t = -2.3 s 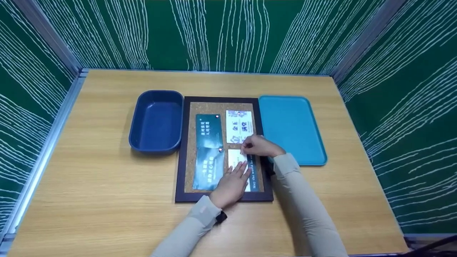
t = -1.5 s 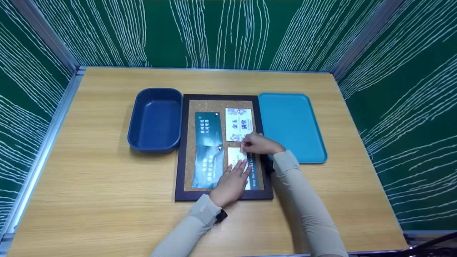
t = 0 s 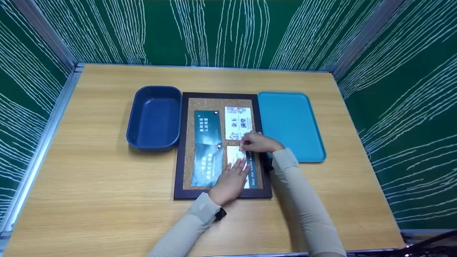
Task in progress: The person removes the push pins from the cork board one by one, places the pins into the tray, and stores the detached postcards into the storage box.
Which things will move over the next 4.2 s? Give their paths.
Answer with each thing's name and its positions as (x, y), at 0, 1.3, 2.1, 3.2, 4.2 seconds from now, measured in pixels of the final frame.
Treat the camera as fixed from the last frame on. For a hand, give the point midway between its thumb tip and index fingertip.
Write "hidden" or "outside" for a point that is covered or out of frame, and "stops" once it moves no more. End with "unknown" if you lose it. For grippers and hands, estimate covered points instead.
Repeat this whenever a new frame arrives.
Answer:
small push pin: (241, 148) (243, 144) (253, 135) (271, 121) (282, 119)
right hand: (250, 148) (254, 140) (263, 132) (281, 119) (292, 117)

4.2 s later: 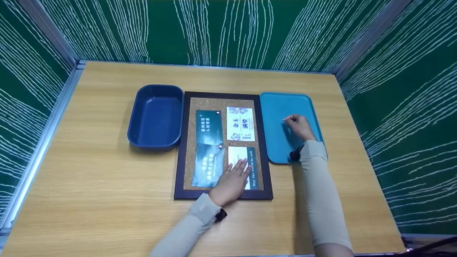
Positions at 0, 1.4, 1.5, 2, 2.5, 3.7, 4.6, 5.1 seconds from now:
right hand: (294, 119) (297, 123) (297, 123) (297, 123) (298, 124) (295, 121) (275, 131) (271, 138)

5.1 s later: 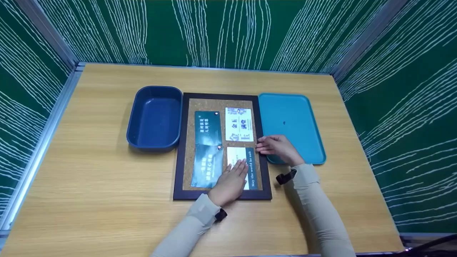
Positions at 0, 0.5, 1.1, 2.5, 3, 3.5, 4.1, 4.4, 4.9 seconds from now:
right hand: (269, 139) (267, 143) (267, 143) (263, 147) (262, 151) (261, 155) stops

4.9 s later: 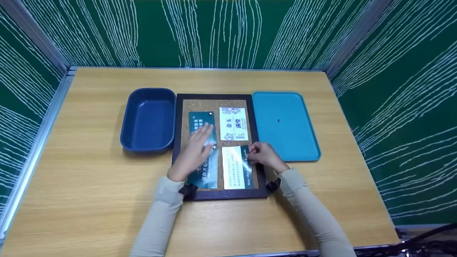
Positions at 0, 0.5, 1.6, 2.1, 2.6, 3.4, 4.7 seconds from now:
left hand: (221, 133) (188, 115) (137, 111) (130, 116) (131, 120) stops

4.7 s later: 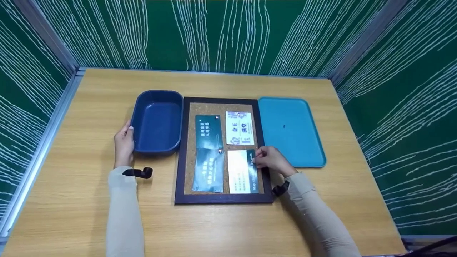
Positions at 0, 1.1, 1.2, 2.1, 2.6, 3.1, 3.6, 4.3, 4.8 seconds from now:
white postcard with dark green stripe: (243, 171) (235, 152) (233, 150) (203, 124) (189, 116) (174, 115) (165, 117) (160, 124) (159, 129)
right hand: (263, 158) (256, 138) (254, 135) (229, 111) (215, 105) (201, 103) (191, 106) (181, 111) (181, 115)

